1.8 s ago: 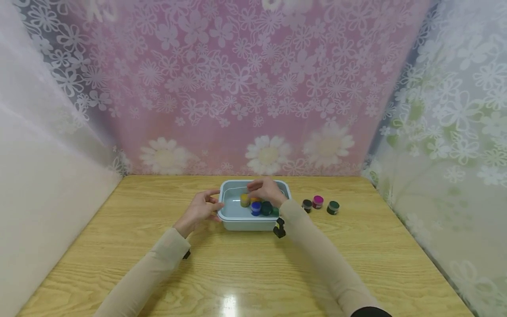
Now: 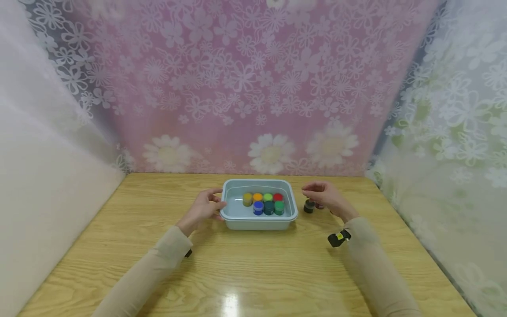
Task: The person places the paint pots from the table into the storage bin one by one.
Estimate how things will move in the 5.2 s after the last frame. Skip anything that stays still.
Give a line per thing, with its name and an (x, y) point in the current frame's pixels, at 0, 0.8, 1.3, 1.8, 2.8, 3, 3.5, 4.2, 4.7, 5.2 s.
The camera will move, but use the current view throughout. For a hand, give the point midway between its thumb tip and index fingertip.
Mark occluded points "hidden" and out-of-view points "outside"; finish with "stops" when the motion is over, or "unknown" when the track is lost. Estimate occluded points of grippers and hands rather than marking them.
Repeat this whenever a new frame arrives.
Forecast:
dark green paint pot: (336, 207) (336, 207) (336, 208) (336, 208) (327, 200) (322, 201) (309, 198) (285, 192) (269, 194) (255, 195)
right hand: (307, 191) (334, 198) (337, 205) (337, 205) (328, 197) (324, 199) (311, 196) (285, 192) (269, 192) (256, 194)

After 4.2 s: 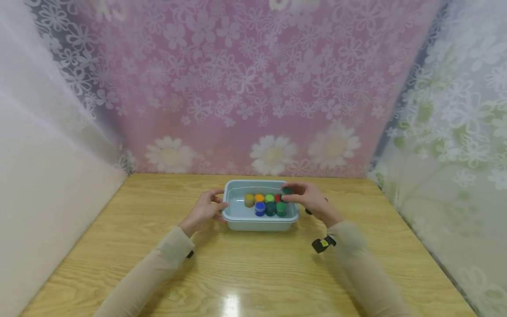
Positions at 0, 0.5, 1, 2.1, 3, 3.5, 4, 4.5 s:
dark green paint pot: (287, 193) (272, 195) (258, 196) (250, 207) stops
right hand: (287, 193) (271, 193) (258, 195) (251, 206) (252, 205) (255, 199) (269, 192) (284, 188)

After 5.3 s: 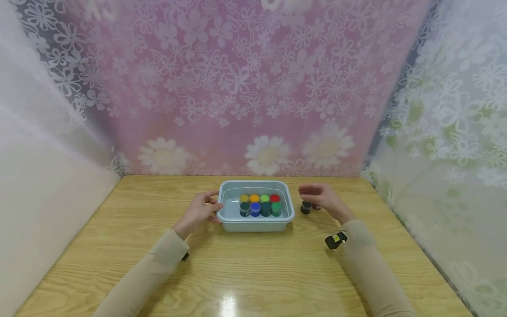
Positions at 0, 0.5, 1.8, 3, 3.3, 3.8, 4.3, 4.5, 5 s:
black paint pot: (306, 207) (306, 207) (303, 207) (295, 192) (284, 193) (267, 191) (248, 191) (242, 189) (234, 189)
right hand: (305, 192) (308, 200) (305, 204) (296, 189) (287, 190) (269, 189) (250, 188) (244, 187) (236, 186)

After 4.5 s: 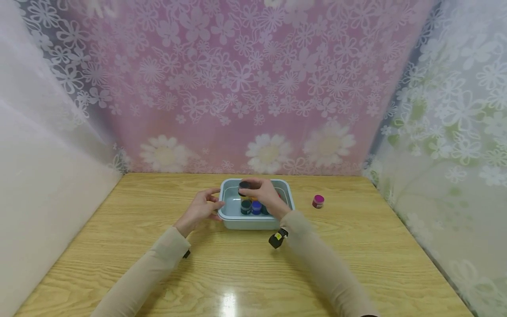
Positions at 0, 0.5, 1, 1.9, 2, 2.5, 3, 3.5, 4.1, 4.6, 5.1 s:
black paint pot: (243, 188) (236, 187) (236, 193) (235, 197) stops
right hand: (246, 186) (237, 184) (237, 191) (239, 195) (239, 195) (241, 195) (238, 193) (244, 195) (263, 190) (279, 185) (303, 184)

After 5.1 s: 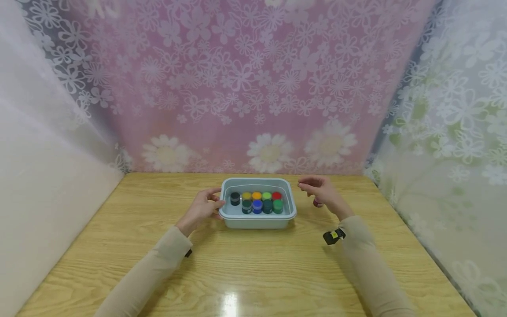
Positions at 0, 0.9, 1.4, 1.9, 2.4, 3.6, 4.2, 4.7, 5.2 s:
magenta paint pot: (318, 203) (318, 203) (319, 200) (319, 201) (313, 199) (290, 189) (263, 192) (243, 194) (235, 199)
right hand: (304, 183) (322, 194) (321, 197) (321, 197) (316, 197) (291, 187) (264, 192) (245, 194) (238, 197)

